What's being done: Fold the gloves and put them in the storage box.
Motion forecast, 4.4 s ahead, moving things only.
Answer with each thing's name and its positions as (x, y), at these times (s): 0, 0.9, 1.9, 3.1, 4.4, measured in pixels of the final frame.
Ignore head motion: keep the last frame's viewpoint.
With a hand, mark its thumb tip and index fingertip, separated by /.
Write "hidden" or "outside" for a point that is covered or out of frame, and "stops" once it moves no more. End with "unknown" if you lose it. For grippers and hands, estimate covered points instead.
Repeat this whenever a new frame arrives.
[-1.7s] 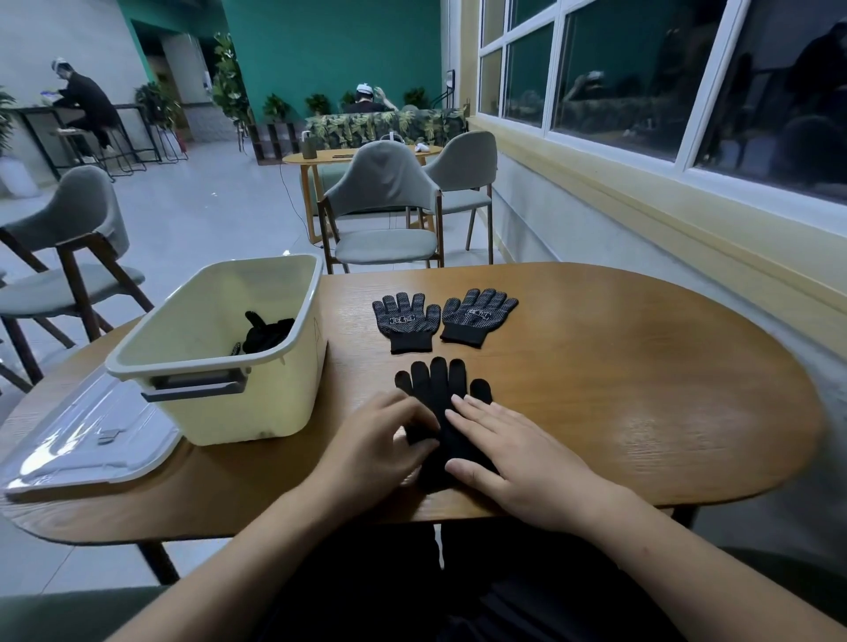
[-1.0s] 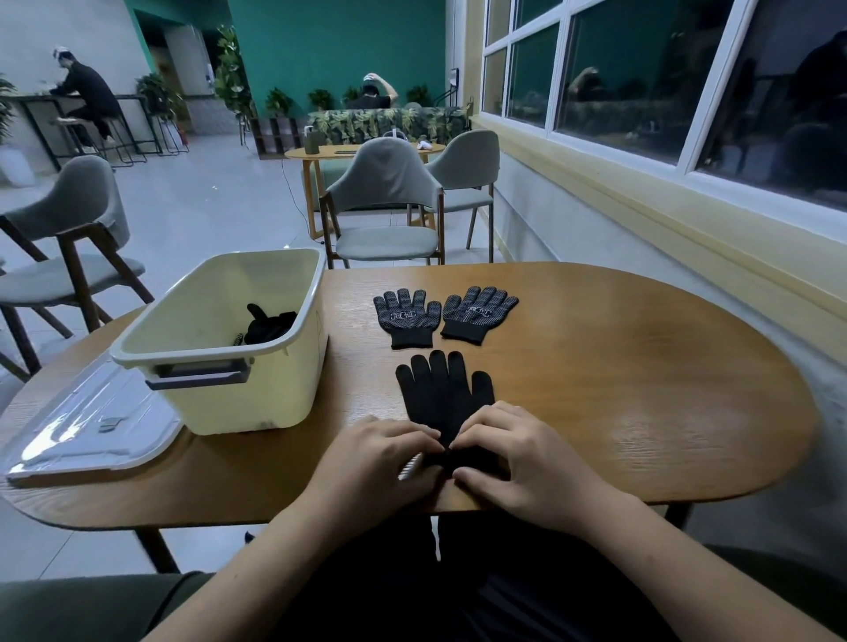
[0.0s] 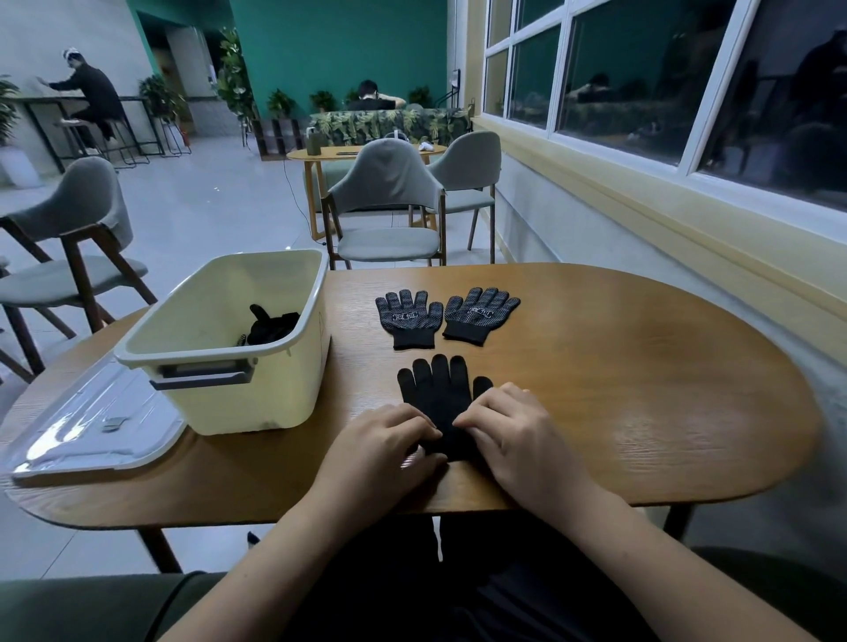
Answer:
stacked pair of black gloves: (443, 410) (443, 417) (445, 425) (447, 435) (447, 443)
left hand: (442, 457)/(435, 442) (430, 432)/(431, 430) (422, 433)/(430, 431) (428, 429)/(429, 427) (425, 424)/(429, 422)
right hand: (476, 426)/(463, 424) (466, 433)/(466, 429) (465, 427)/(477, 435) (464, 424)/(466, 431) (469, 421)/(470, 425)

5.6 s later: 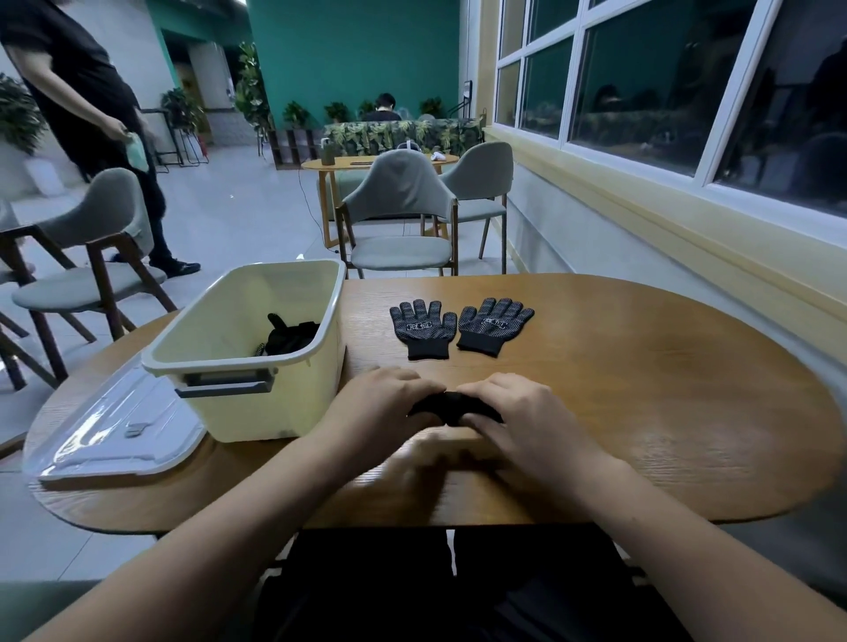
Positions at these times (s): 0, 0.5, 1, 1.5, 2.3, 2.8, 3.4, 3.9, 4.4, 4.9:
stacked pair of black gloves: (451, 408) (321, 301) (246, 327) hidden hidden hidden hidden hidden hidden hidden
black dotted glove with white logo: (425, 330) (425, 330) (425, 330) (425, 330) (421, 328) (428, 356) (436, 380) (456, 418) stops
black dotted glove with white logo: (492, 324) (492, 324) (492, 324) (492, 324) (490, 319) (493, 327) (501, 333) (505, 337) (477, 345) (427, 351)
left hand: (441, 417)/(449, 392) (308, 316)/(316, 288) (235, 339)/(246, 319) (282, 302)/(288, 291) (437, 374)/(436, 351) (434, 388)/(434, 381) (430, 393)/(429, 377) (450, 435)/(450, 413) (424, 368)/(428, 357) (440, 318)/(432, 302)
right hand: (466, 415)/(460, 394) (336, 305)/(336, 289) (260, 327)/(266, 316) (324, 285)/(323, 285) (464, 352)/(461, 345) (475, 359)/(474, 349) (486, 366)/(484, 361) (496, 363)/(494, 364) (483, 325)/(479, 328) (430, 296)/(416, 305)

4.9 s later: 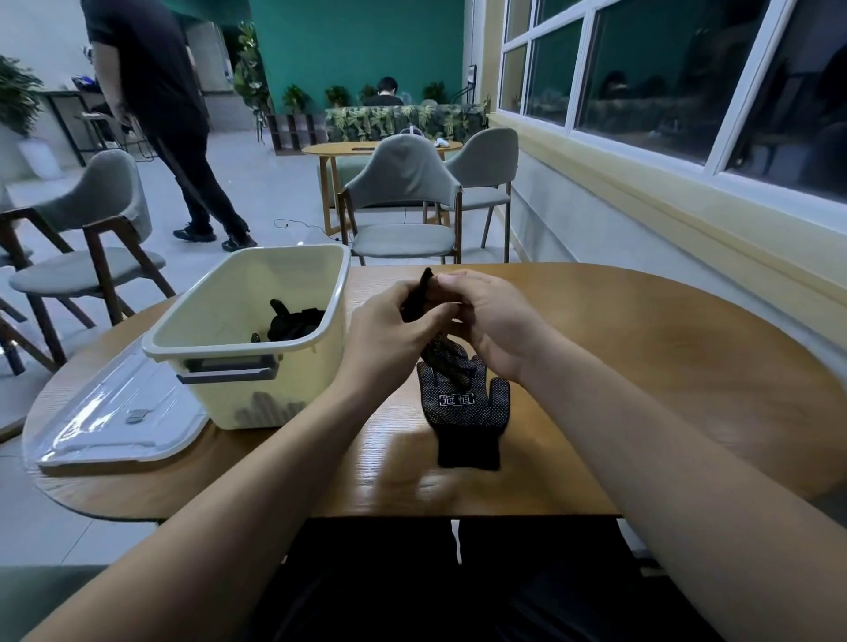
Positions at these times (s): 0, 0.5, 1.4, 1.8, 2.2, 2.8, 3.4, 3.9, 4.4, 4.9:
black dotted glove with white logo: (438, 339) (445, 296) (475, 369) (473, 383) (475, 387) (477, 387) (472, 401) stops
left hand: (451, 305)/(442, 288) (436, 272)/(447, 259) (469, 416)/(480, 406) (474, 439)/(487, 427) (476, 451)/(489, 442) (474, 436)/(484, 428) (460, 437)/(478, 396) (465, 415)/(462, 367) (477, 409)/(466, 362) (473, 423)/(473, 389)
right hand: (441, 283)/(425, 291) (464, 269)/(399, 340) (491, 295)/(437, 346) (488, 301)/(442, 351) (489, 300)/(448, 348) (488, 297)/(456, 332) (479, 409)/(480, 365) (473, 438)/(486, 372) (472, 436)/(480, 378) (511, 396)/(514, 370)

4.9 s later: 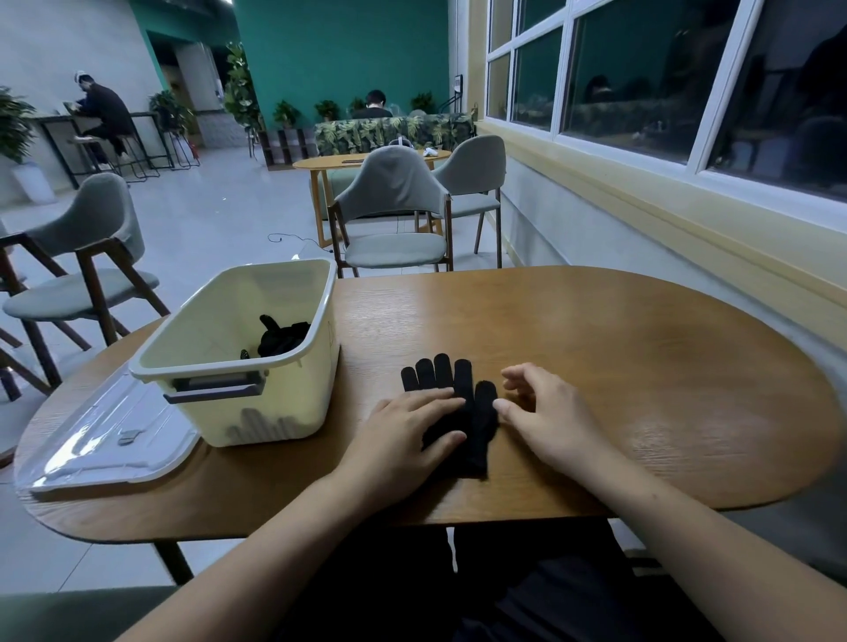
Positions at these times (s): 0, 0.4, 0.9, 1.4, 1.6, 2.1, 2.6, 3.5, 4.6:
left hand: (461, 430)/(461, 396) (462, 436)/(463, 404) (462, 436)/(463, 403) (460, 461)/(458, 421) (451, 470)/(449, 442) (437, 460)/(448, 429) (435, 439)/(432, 440) (431, 446)/(442, 436) (435, 457)/(443, 440)
right hand: (498, 401)/(501, 376) (489, 386)/(490, 363) (496, 372)/(494, 353) (473, 442)/(460, 429) (465, 454)/(460, 451) (461, 460)/(454, 436) (465, 434)/(471, 437) (457, 446)/(457, 441) (462, 452)/(461, 445)

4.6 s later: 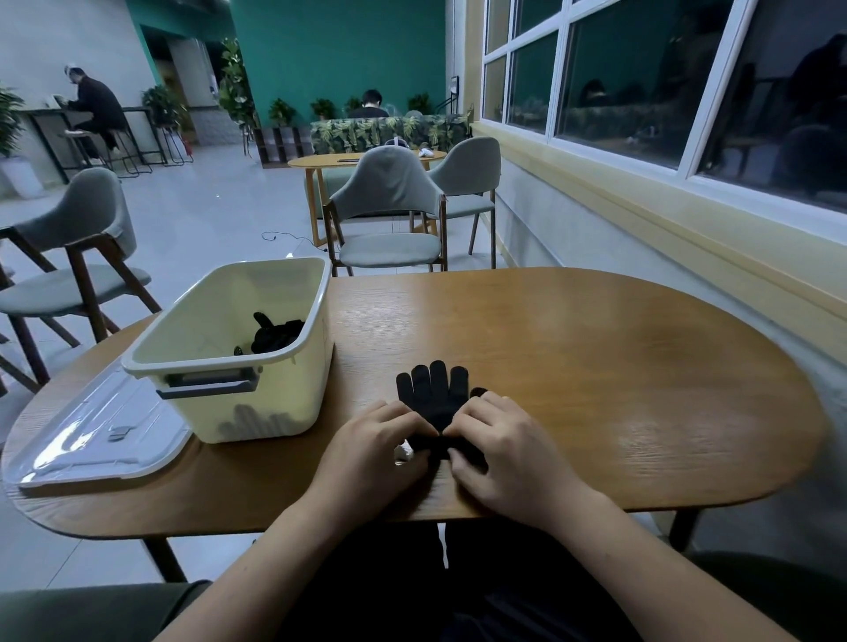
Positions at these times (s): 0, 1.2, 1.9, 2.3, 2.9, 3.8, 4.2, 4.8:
black dotted glove with white logo: (438, 409) (436, 412) (434, 417) (435, 415) (434, 417) (436, 426) (434, 428) (432, 434)
black dotted glove with white logo: (438, 405) (436, 408) (434, 413) (435, 411) (434, 413) (436, 422) (434, 426) (432, 432)
left hand: (427, 454)/(435, 437) (418, 440)/(428, 432) (427, 440)/(425, 430) (413, 433)/(426, 425) (422, 439)/(425, 423) (425, 454)/(432, 427) (429, 439)/(433, 423) (424, 447)/(424, 425)
right hand: (454, 449)/(453, 442) (460, 433)/(444, 436) (446, 434)/(451, 435) (461, 425)/(449, 426) (444, 439)/(451, 425) (449, 426)/(445, 427) (445, 444)/(442, 426) (445, 432)/(445, 425)

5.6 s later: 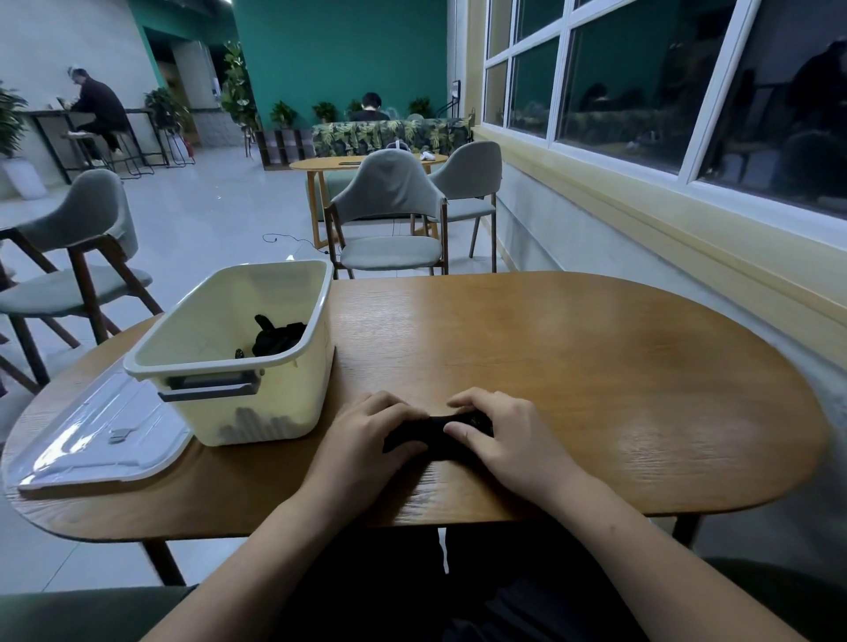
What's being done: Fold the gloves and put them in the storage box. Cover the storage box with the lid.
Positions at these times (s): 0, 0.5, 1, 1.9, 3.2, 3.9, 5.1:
black dotted glove with white logo: (438, 434) (442, 423) (429, 370) (256, 338) hidden hidden hidden
black dotted glove with white logo: (438, 433) (442, 422) (429, 369) (256, 336) hidden hidden hidden
pale yellow plastic storage box: (244, 352) (244, 352) (244, 352) (244, 352) (354, 341) (433, 336) (433, 325)
left hand: (422, 443)/(426, 414) (432, 428)/(429, 400) (418, 381)/(416, 363) (243, 346)/(248, 328) (316, 292)/(304, 264) (377, 280)/(370, 265) (203, 397)/(205, 371)
right hand: (451, 424)/(450, 409) (463, 434)/(463, 407) (439, 375)/(436, 358) (261, 330)/(273, 318) (403, 297)/(412, 263) (479, 285)/(487, 260) (224, 377)/(230, 376)

